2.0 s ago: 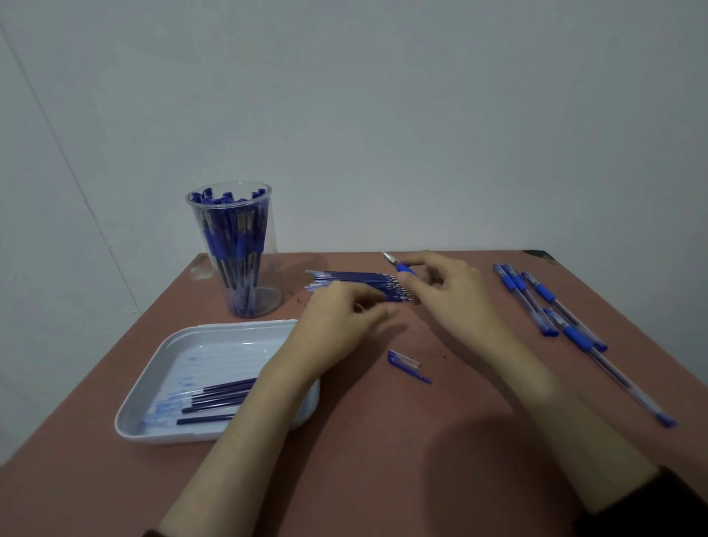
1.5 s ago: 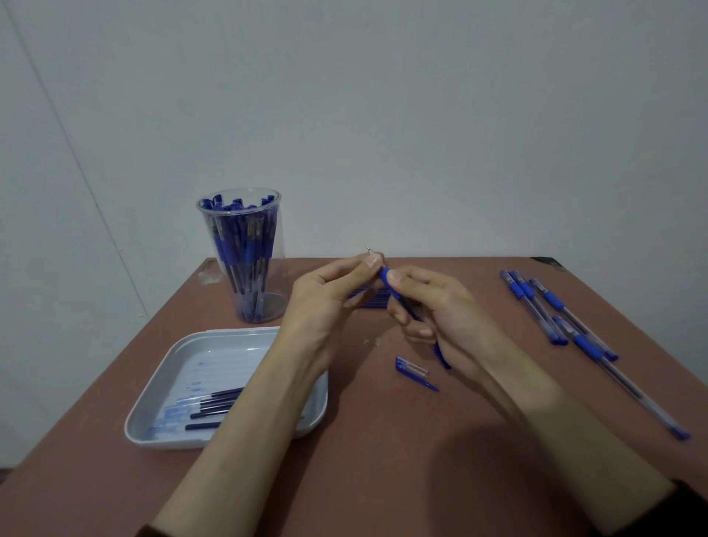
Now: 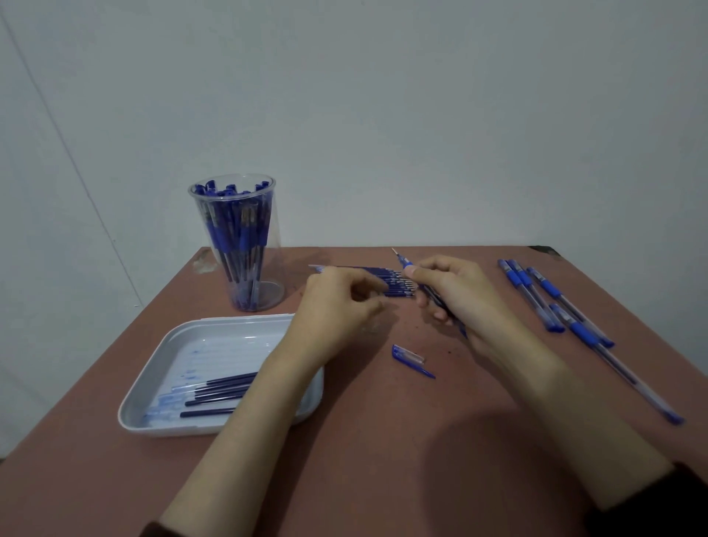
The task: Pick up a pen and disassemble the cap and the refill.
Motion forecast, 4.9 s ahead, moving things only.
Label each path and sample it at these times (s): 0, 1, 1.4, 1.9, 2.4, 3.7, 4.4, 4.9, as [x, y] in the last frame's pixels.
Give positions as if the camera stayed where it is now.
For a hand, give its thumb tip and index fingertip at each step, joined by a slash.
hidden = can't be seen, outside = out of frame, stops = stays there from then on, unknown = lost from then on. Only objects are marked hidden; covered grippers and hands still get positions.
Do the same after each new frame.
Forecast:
clear pen barrel with blue grip: [436, 298] [424, 302] [434, 297] [445, 283] [438, 284] [425, 285] stops
blue ink refill: [403, 260] [365, 255] [329, 229] [357, 252] [362, 267] hidden hidden hidden
blue ink refill: hidden hidden hidden hidden hidden [321, 229] [322, 235] [332, 239]
left hand: [384, 296]/[387, 287] [344, 229]/[344, 231] [324, 219]/[321, 198] [355, 251]/[367, 246] [357, 257]/[368, 255] [318, 218]/[318, 216] [323, 227]/[317, 221] [334, 232]/[329, 226]
right hand: [405, 270]/[406, 279] [385, 277]/[384, 281] [391, 283]/[391, 282] [407, 270]/[406, 272] [401, 273]/[400, 274] [392, 274]/[389, 271] [398, 271]/[394, 269] [391, 276]/[390, 270]

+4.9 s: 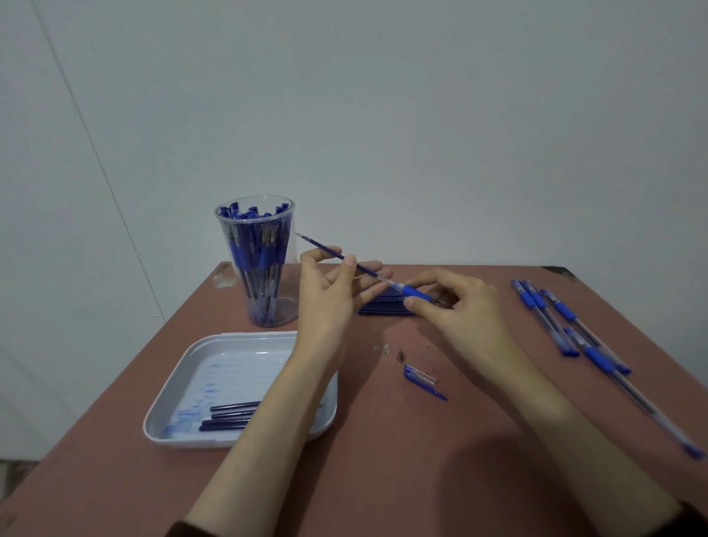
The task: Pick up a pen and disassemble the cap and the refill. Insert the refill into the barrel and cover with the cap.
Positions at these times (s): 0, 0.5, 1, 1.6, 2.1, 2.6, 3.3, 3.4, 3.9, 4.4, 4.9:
clear pen barrel with blue grip: [439, 306] [439, 311] [445, 308] [441, 306] [429, 314] [426, 317] [424, 309] [423, 311] [437, 308] [455, 294] [449, 298]
clear pen cap with blue clip: [423, 380] [423, 380] [423, 380] [423, 380] [423, 380] [423, 380] [423, 380] [423, 380] [423, 380] [386, 307] [382, 299]
small metal pen nose cone: [400, 355] [400, 355] [395, 287] [393, 284] [392, 271] [392, 267] [389, 263] [386, 265] [409, 258] [414, 272] [401, 297]
blue ink refill: [347, 260] [433, 301] [439, 301] hidden hidden hidden hidden hidden hidden hidden hidden
left hand: [350, 253]/[344, 247] [395, 298]/[407, 278] [395, 291]/[399, 283] [395, 285]/[396, 276] [396, 265]/[389, 249] [399, 260]/[410, 262] [402, 264]/[406, 270] [398, 267]/[402, 270] [400, 277]/[410, 271] [399, 317]/[394, 306] [394, 303]/[393, 287]
right hand: [404, 297]/[403, 291] [420, 278]/[408, 277] [419, 279]/[413, 277] [408, 294]/[400, 289] [404, 284]/[389, 293] [401, 282]/[392, 300] [404, 281]/[387, 286] [403, 283]/[389, 287] [421, 277]/[402, 285] [429, 282]/[421, 285] [419, 295]/[404, 287]

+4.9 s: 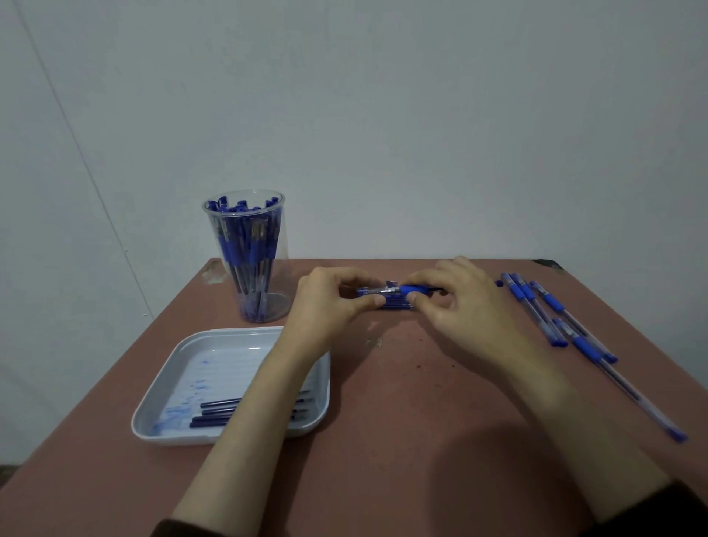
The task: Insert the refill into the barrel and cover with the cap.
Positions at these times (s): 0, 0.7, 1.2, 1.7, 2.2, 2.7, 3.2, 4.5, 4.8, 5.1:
clear pen barrel with blue grip: [440, 290] [422, 291] [254, 94] [250, 234] [252, 250] hidden hidden hidden hidden hidden
clear pen cap with blue clip: [374, 292] [365, 287] [271, 33] [254, 187] hidden hidden hidden hidden hidden hidden
clear pen barrel with blue grip: [573, 321] [573, 321] [573, 321] [573, 321] [573, 321] [570, 319] [567, 317] [455, 311] [468, 306] [448, 299]
clear pen cap with blue clip: [539, 289] [539, 289] [539, 289] [539, 289] [539, 289] [542, 289] [545, 289] [384, 286] [412, 352] [411, 365]
small metal pen nose cone: hidden hidden hidden hidden hidden hidden hidden [406, 293] [422, 271] [399, 270]
left hand: [385, 297]/[385, 281] [378, 292]/[381, 275] [272, 235]/[184, 174] [269, 242]/[184, 174] [255, 237]/[196, 176] [434, 289]/[447, 267] [433, 301]/[447, 275] [372, 287]/[377, 280] [407, 344]/[407, 338] [399, 313]/[399, 299]
right hand: [410, 288]/[396, 281] [395, 289]/[379, 286] [272, 93]/[268, 78] [245, 190]/[258, 204] [262, 183]/[263, 184] [514, 284]/[504, 287] [585, 311]/[592, 316] [392, 300]/[391, 284] [438, 292]/[430, 285] [411, 287]/[405, 282]

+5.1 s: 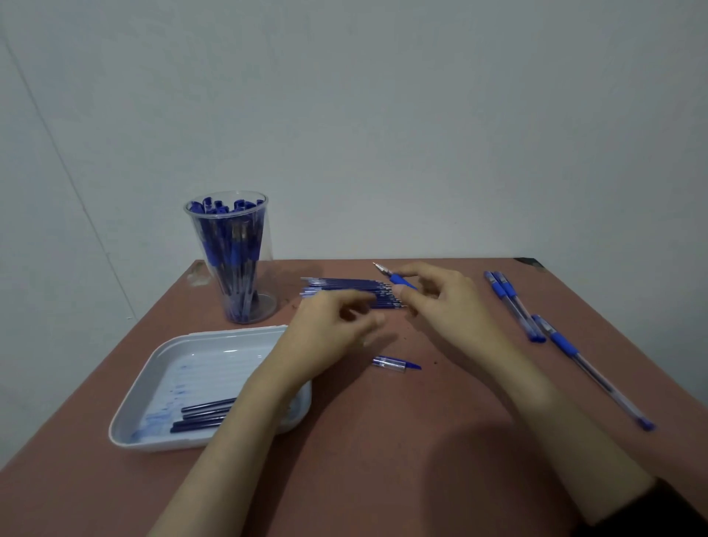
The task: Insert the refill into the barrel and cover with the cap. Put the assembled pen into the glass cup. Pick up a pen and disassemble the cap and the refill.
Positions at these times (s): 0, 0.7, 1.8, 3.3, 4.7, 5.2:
clear pen barrel with blue grip: [431, 298] [386, 316] [419, 310] [413, 317] [374, 334] [353, 352]
small metal pen nose cone: [382, 269] [353, 268] [365, 335] [367, 345] stops
blue ink refill: hidden hidden [388, 271] [319, 258] hidden hidden
left hand: [382, 311]/[382, 298] [360, 262]/[358, 256] [375, 331]/[378, 327] [310, 248]/[312, 232] [293, 333]/[301, 330] [247, 404]/[252, 396]
right hand: [394, 286]/[388, 281] [363, 282]/[357, 307] [396, 284]/[386, 299] [378, 305]/[377, 308] [338, 322]/[337, 325] [327, 339]/[319, 338]

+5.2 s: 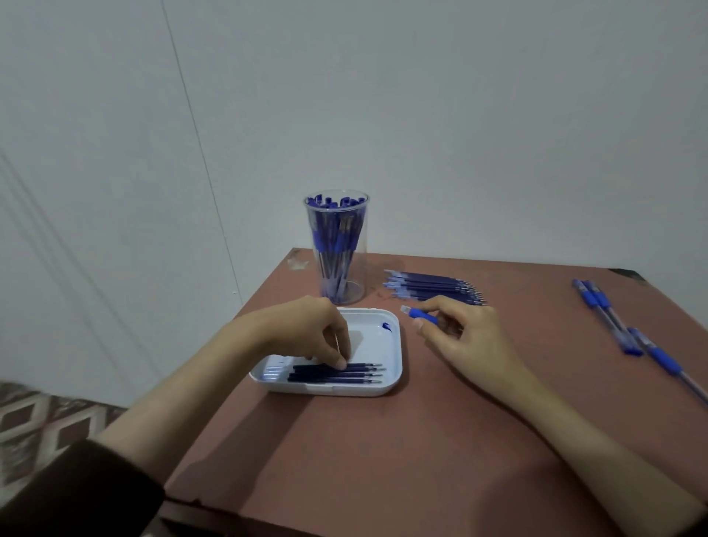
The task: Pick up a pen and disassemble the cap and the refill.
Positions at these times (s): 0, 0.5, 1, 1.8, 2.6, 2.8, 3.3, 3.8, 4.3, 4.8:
clear pen barrel with blue grip: [450, 331] [471, 314] [519, 295] [511, 294] [503, 297] [503, 299] [508, 298] [505, 301] [504, 302] [496, 307]
small metal pen nose cone: [449, 335] [449, 335] [449, 335] [449, 335] [449, 335] [449, 335] [448, 332] [447, 254] [458, 267] [460, 257]
blue ink refill: [330, 367] [383, 273] [428, 241] [420, 246] [455, 257] [496, 286] [504, 286] hidden hidden hidden
left hand: [345, 369]/[349, 362] [390, 267]/[392, 262] [418, 227]/[419, 226] [421, 239]/[411, 234] [462, 258]/[454, 251] [467, 275]/[469, 258] [449, 336]/[463, 332] [449, 258]/[451, 245] [462, 270]/[463, 250] [466, 255]/[455, 229]
right hand: [416, 323]/[411, 320] [441, 301]/[438, 305] [488, 284]/[481, 282] [483, 284]/[475, 281] [475, 281]/[470, 277] [483, 272]/[473, 272] [494, 267]/[481, 266] [475, 281]/[470, 278] [469, 286]/[465, 279] [472, 279]/[460, 279]

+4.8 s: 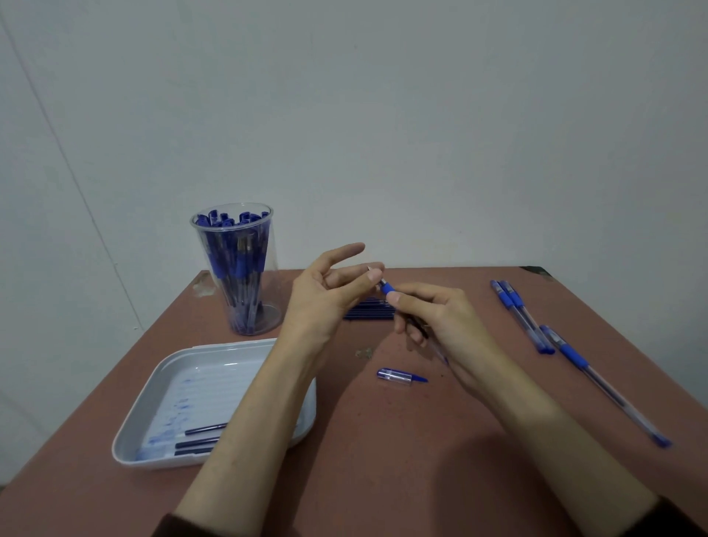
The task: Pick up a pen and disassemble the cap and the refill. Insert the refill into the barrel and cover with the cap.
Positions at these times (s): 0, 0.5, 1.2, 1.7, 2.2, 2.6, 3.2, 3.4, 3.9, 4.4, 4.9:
clear pen barrel with blue grip: [416, 323] [417, 322] [412, 317] [399, 292] [379, 320] [383, 318] [380, 317] [351, 306] [372, 310] [384, 324] [382, 321]
clear pen cap with blue clip: [400, 376] [400, 376] [400, 376] [400, 376] [400, 376] [400, 376] [400, 376] [400, 376] [439, 275] [429, 270] [425, 277]
small metal pen nose cone: [374, 273] [382, 274] [383, 262] [374, 248] [412, 267] [420, 273] [415, 270] [369, 246] [403, 257] hidden hidden
left hand: [379, 271]/[367, 242] [381, 269]/[391, 274] [387, 269]/[398, 266] [393, 274]/[402, 265] [404, 289]/[414, 286] [407, 294]/[415, 291] [409, 292]/[413, 290] [369, 267]/[376, 271] [390, 285]/[398, 283] [408, 300]/[413, 300] [406, 299]/[386, 275]
right hand: [389, 295]/[377, 296] [388, 292]/[376, 298] [399, 282]/[391, 289] [403, 277]/[394, 257] [410, 266]/[399, 263] [410, 271]/[396, 276] [411, 260]/[394, 274] [372, 340]/[379, 347] [449, 261]/[444, 263] [444, 258]/[444, 259] [431, 265]/[439, 274]

